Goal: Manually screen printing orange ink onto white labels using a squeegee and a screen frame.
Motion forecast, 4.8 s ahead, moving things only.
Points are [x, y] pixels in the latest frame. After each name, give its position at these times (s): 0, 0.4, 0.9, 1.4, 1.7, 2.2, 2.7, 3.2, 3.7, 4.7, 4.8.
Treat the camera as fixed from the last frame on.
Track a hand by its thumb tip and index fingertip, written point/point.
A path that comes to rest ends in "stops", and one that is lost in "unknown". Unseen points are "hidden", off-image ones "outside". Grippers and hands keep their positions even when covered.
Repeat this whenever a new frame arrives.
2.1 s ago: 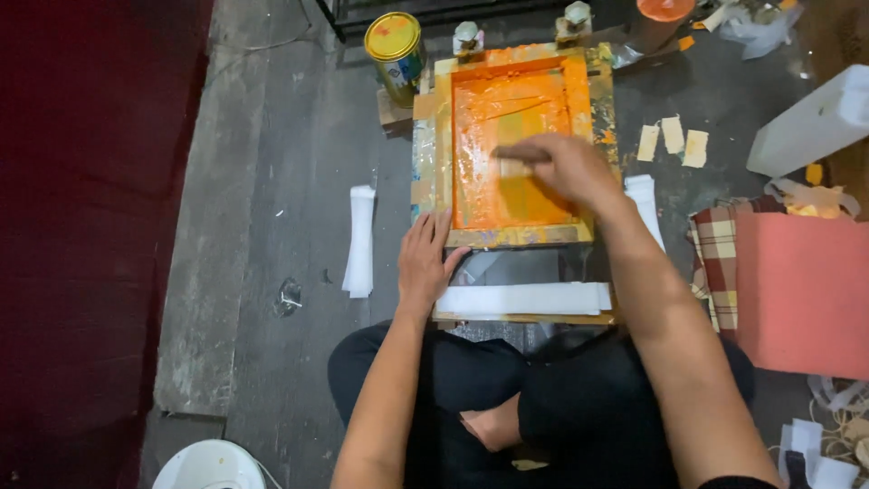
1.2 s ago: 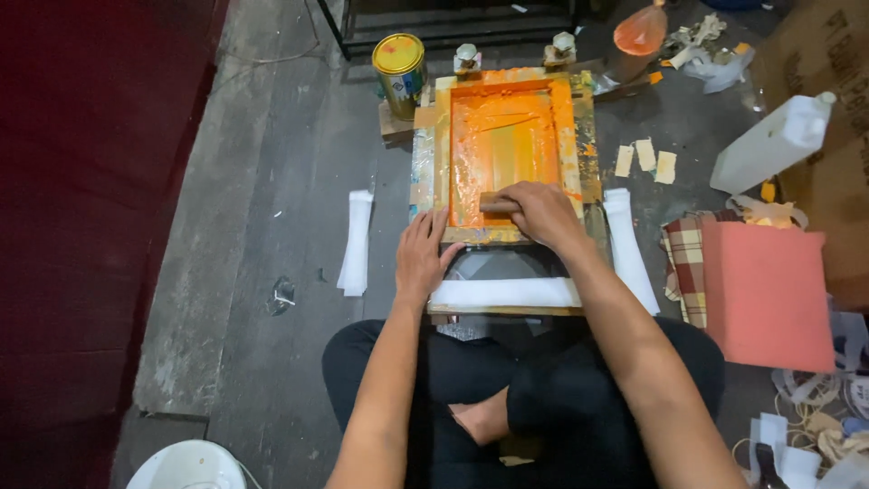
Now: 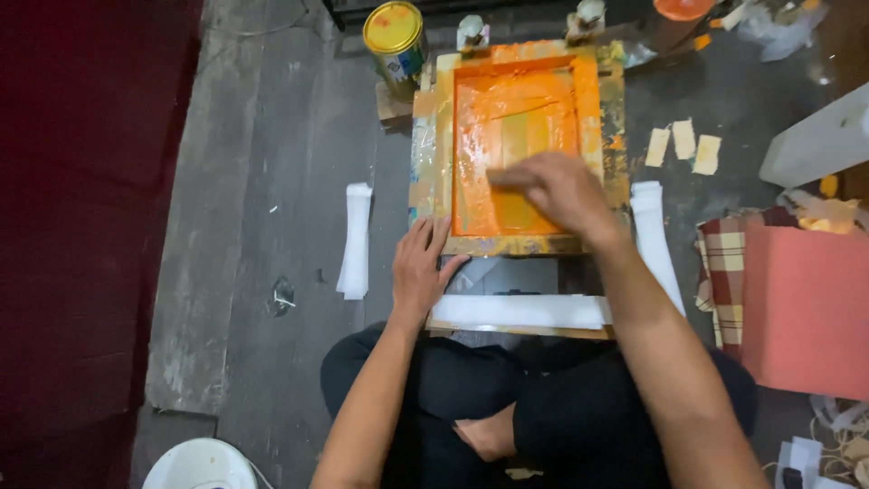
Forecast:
wooden squeegee: [517, 178] [518, 136] [521, 216] [517, 232] [522, 233] [518, 140] [522, 178] [517, 226] [510, 225] [513, 158] [512, 173]
right hand: [523, 192]/[510, 176] [526, 145]/[515, 133] [533, 227]/[520, 207] [530, 240]/[517, 227] [530, 243]/[518, 228] [526, 157]/[514, 136] [533, 187]/[520, 170] [532, 237]/[518, 223] [524, 232]/[514, 224] [523, 169]/[510, 155] [524, 184]/[507, 167]

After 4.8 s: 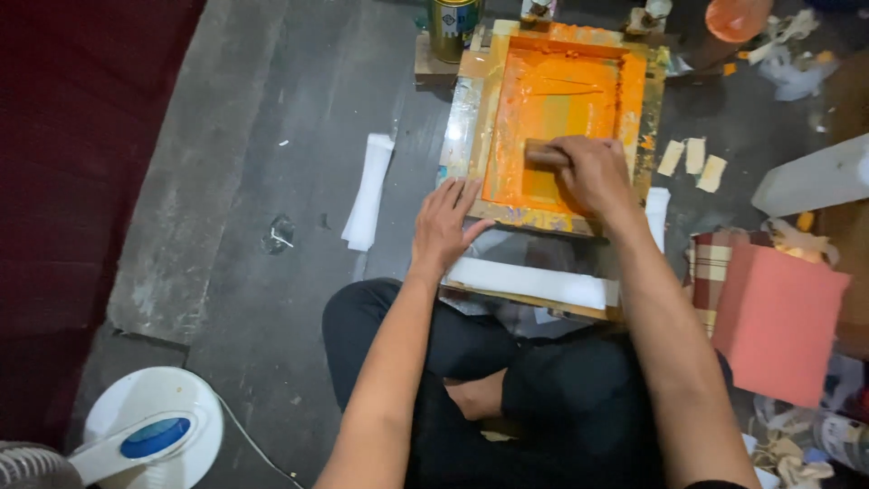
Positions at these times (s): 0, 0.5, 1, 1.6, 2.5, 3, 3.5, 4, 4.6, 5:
wooden squeegee: [553, 155] [553, 206] [553, 206] [563, 105] [553, 212] [550, 212] [562, 103] [550, 160] [548, 213] [549, 200]
right hand: [562, 167]/[549, 148] [568, 223]/[552, 203] [568, 216]/[553, 205] [571, 113]/[560, 98] [569, 225]/[554, 205] [556, 223]/[550, 209] [557, 113]/[562, 107] [549, 163]/[553, 160] [557, 228]/[549, 209] [558, 216]/[546, 197]

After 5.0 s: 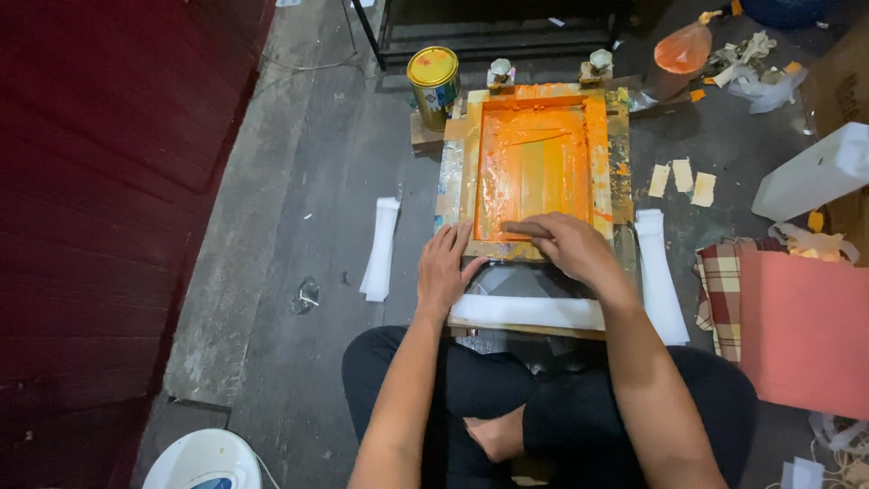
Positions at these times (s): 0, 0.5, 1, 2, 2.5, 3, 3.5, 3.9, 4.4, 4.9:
wooden squeegee: [530, 228] [531, 161] [534, 184] [531, 236] [535, 182] [536, 165] [533, 222] [530, 236] [530, 231] [528, 148]
right hand: [540, 242]/[527, 226] [542, 174]/[530, 156] [542, 193]/[528, 180] [540, 245]/[528, 233] [545, 198]/[531, 179] [538, 172]/[531, 162] [541, 231]/[529, 218] [544, 245]/[526, 227] [541, 241]/[526, 228] [535, 161]/[522, 144]

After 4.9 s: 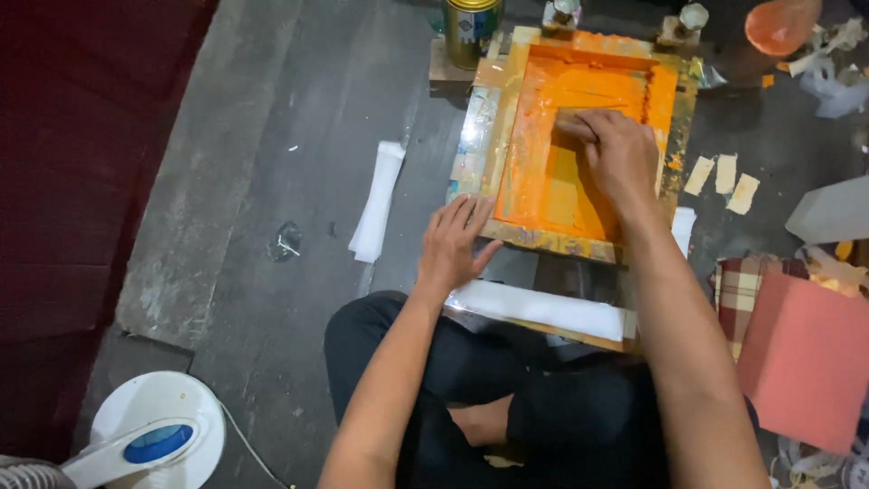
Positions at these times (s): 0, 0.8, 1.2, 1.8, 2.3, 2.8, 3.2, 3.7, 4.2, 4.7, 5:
wooden squeegee: [584, 125] [566, 212] [564, 222] [590, 188] [590, 130] [571, 213] [570, 239] [574, 207] [588, 132] [576, 171] [567, 218]
right hand: [588, 142]/[577, 118] [575, 227]/[561, 207] [577, 237]/[562, 213] [604, 210]/[592, 177] [588, 140]/[579, 126] [578, 225]/[565, 208] [577, 251]/[564, 232] [584, 218]/[575, 197] [588, 135]/[584, 131] [578, 178]/[577, 177] [578, 231]/[570, 209]

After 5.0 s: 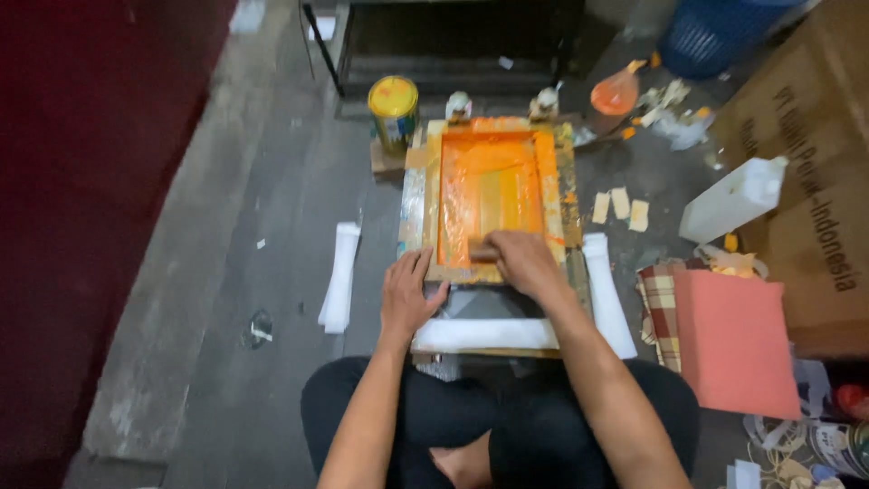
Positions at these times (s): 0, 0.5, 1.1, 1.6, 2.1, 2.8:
wooden squeegee: [492, 251] [491, 264] [491, 216] [486, 209] [487, 240] [480, 254]
right hand: [502, 260]/[492, 243] [503, 272]/[494, 263] [501, 231]/[487, 212] [492, 217]/[478, 199] [495, 250]/[481, 234] [499, 265]/[481, 247]

